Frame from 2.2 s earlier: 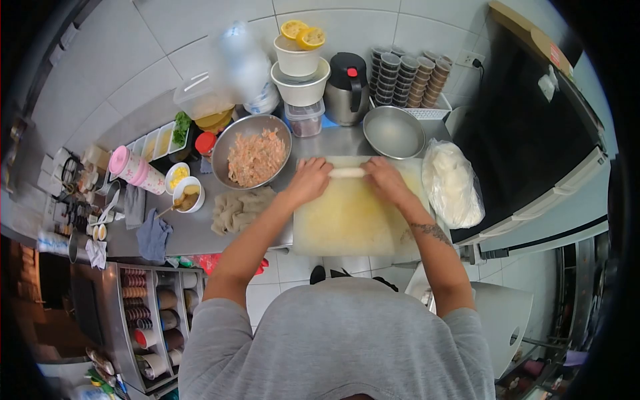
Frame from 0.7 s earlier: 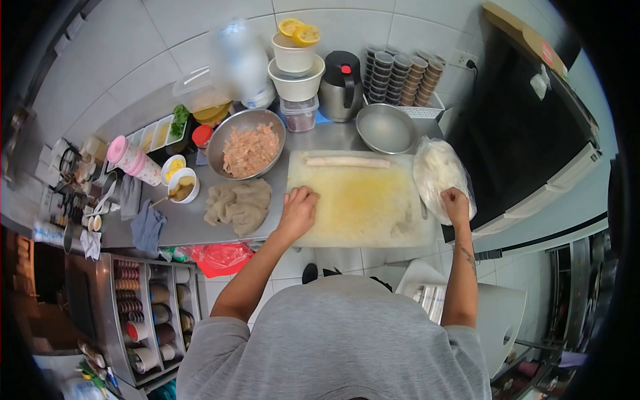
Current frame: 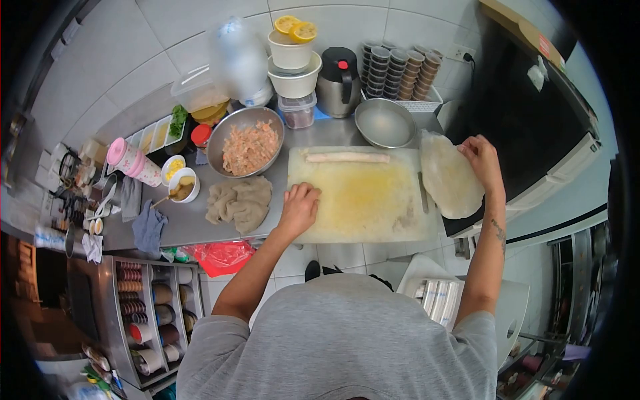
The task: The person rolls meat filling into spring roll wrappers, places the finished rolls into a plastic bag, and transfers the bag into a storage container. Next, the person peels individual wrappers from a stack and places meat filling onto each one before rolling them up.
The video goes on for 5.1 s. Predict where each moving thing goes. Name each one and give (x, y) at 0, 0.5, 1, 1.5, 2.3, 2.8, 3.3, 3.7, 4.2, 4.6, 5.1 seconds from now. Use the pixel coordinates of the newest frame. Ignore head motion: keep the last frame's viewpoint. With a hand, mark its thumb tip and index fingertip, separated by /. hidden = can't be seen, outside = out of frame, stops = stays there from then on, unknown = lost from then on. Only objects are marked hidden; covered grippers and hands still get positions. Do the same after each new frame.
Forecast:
thin round spring roll wrapper: (451, 177) (453, 172) (352, 200) (359, 194) (337, 201) (334, 202) (322, 211) (342, 151) (346, 206) (349, 207) (382, 192)
left hand: (315, 203)/(319, 194) (333, 201)/(334, 190) (320, 198)/(322, 190) (329, 197)/(333, 191) (297, 190)/(299, 183) (293, 184)/(299, 180) (317, 175)/(313, 168) (307, 146)/(312, 139) (294, 195)/(300, 185) (318, 186)/(315, 181) (353, 214)/(352, 211)
right hand: (462, 146)/(465, 146) (465, 121)/(464, 128) (378, 204)/(378, 192) (338, 213)/(345, 208) (473, 167)/(472, 166) (457, 169)/(464, 157) (352, 185)/(351, 178) (382, 139)/(374, 135) (396, 198)/(393, 188) (390, 192)/(393, 189) (397, 146)/(396, 141)

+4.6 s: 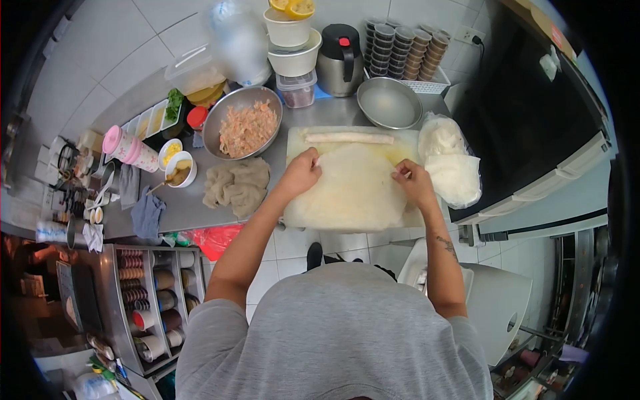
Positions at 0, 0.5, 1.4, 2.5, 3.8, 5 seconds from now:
thin round spring roll wrapper: (350, 190) (385, 175) (345, 188) (382, 195) (350, 177) (351, 188)
left hand: (318, 168)/(314, 162) (354, 198)/(353, 195) (296, 176)/(290, 166) (341, 202)/(338, 189) (324, 207)/(324, 203) (354, 138)/(358, 132)
right hand: (394, 176)/(397, 172) (402, 127)/(401, 122) (393, 181)/(402, 172) (430, 182)/(428, 163) (383, 213)/(380, 209) (403, 186)/(405, 178)

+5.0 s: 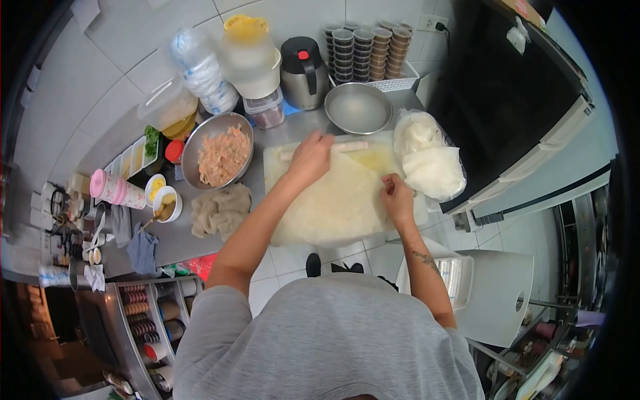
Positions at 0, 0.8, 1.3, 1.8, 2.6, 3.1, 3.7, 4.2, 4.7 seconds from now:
left hand: (326, 150)/(329, 144) (367, 194)/(377, 187) (356, 152)/(359, 141) (348, 100)/(349, 98) (284, 183)/(285, 174) (309, 149)/(312, 139) (338, 127)/(340, 127) (342, 169)/(344, 159) (310, 195)/(307, 187)
right hand: (383, 189)/(384, 181) (385, 200)/(392, 173) (385, 199)/(381, 183) (378, 200)/(380, 192) stops

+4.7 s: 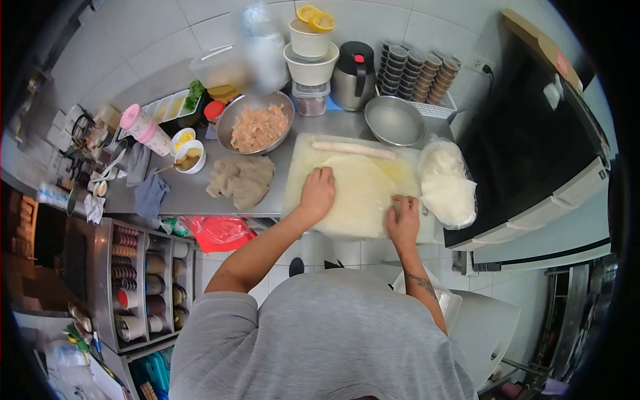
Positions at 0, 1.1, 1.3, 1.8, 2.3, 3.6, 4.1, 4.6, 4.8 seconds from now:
left hand: (331, 185)/(330, 178) (288, 127)/(283, 132) (285, 112)/(289, 113) (349, 198)/(353, 192) (346, 194)/(349, 184) (275, 148)/(271, 142) (357, 192)/(361, 189) (347, 197)/(347, 195) (340, 193)/(343, 187)
right hand: (393, 210)/(396, 197) (397, 208)/(401, 199) (406, 208)/(410, 199) (400, 212)/(400, 203) (362, 205)/(362, 196) (383, 210)/(392, 189) (376, 206)/(379, 190) (358, 205)/(357, 197) (364, 208)/(366, 196)

